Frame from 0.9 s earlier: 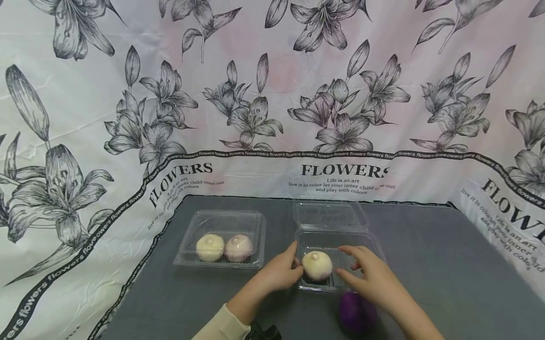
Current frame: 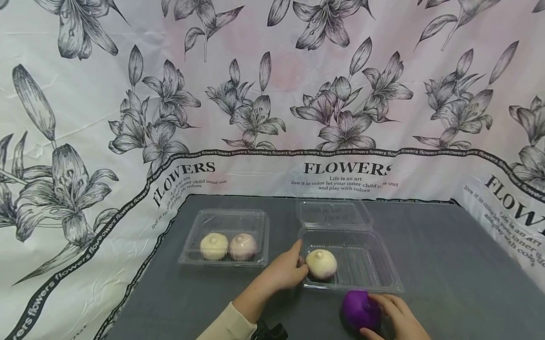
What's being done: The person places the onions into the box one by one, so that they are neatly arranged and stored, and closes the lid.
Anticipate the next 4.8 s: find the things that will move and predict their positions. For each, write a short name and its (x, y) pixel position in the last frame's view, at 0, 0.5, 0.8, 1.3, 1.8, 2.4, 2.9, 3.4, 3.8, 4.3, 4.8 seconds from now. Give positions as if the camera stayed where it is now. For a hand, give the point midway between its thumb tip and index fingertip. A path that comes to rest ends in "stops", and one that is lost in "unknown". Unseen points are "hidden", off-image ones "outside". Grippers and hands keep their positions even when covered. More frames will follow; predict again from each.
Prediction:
white onion with a pink tinge: (321, 264) (321, 264) (321, 264) (321, 264) (321, 264) (321, 264) (321, 264) (321, 264) (318, 269) (319, 274) (319, 284)
purple onion: (361, 312) (359, 313) (360, 312) (372, 286) (373, 259) (368, 240) (362, 260) (357, 268) (356, 273) (359, 276) (353, 281)
clear plastic clamshell box: (343, 246) (343, 246) (343, 246) (343, 246) (343, 246) (343, 246) (343, 246) (343, 246) (341, 249) (341, 251) (334, 257)
left hand: (306, 252) (307, 252) (306, 252) (307, 252) (307, 252) (306, 252) (306, 253) (305, 254) (303, 256) (301, 239) (291, 238)
right hand: (364, 311) (362, 312) (361, 309) (374, 285) (375, 257) (369, 238) (362, 259) (360, 268) (364, 245) (382, 239) (371, 246)

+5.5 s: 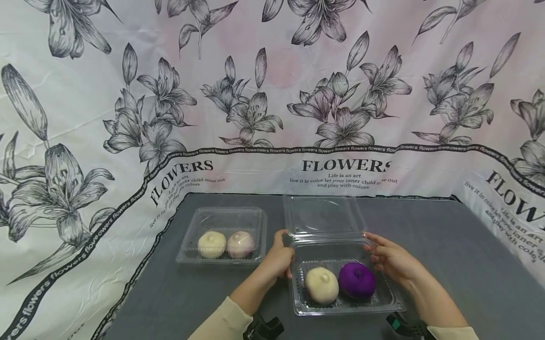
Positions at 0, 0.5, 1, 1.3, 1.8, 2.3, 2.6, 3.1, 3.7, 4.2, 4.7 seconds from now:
white onion with a pink tinge: (322, 285) (321, 284) (320, 278) (319, 272) (309, 269) (308, 268) (309, 259) (309, 251) (311, 245) (308, 242) (307, 243)
purple onion: (357, 280) (356, 280) (355, 276) (355, 271) (348, 271) (344, 269) (345, 259) (343, 252) (342, 244) stops
clear plastic clamshell box: (336, 257) (336, 255) (340, 254) (341, 256) (337, 255) (335, 254) (333, 247) (332, 240) (334, 234) stops
left hand: (293, 241) (293, 240) (294, 233) (294, 230) (291, 223) (290, 225) (289, 226) (293, 232) (299, 248) stops
right hand: (370, 240) (370, 239) (373, 237) (376, 235) (379, 223) (377, 225) (378, 228) (377, 233) (376, 245) (376, 250) (378, 253)

